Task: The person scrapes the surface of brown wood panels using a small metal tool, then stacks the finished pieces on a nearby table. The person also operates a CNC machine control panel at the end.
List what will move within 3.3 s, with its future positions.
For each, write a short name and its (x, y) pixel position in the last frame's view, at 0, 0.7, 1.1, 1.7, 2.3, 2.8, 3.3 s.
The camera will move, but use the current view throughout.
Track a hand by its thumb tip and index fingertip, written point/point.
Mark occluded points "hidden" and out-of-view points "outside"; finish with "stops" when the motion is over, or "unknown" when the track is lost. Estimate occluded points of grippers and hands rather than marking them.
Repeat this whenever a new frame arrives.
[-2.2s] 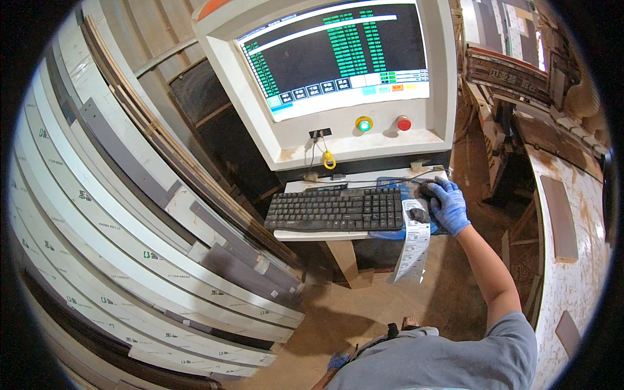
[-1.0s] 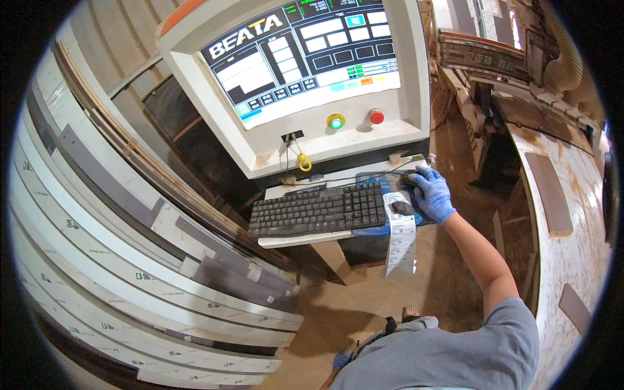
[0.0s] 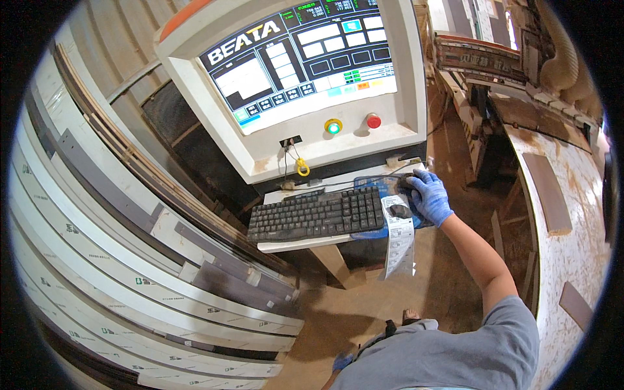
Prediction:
right hand: (416, 192)/(411, 180) (416, 192)/(411, 179) (413, 192)/(408, 178) (400, 201)/(395, 187) (380, 204)/(379, 191) (366, 222)/(360, 212) (377, 213)/(371, 203)

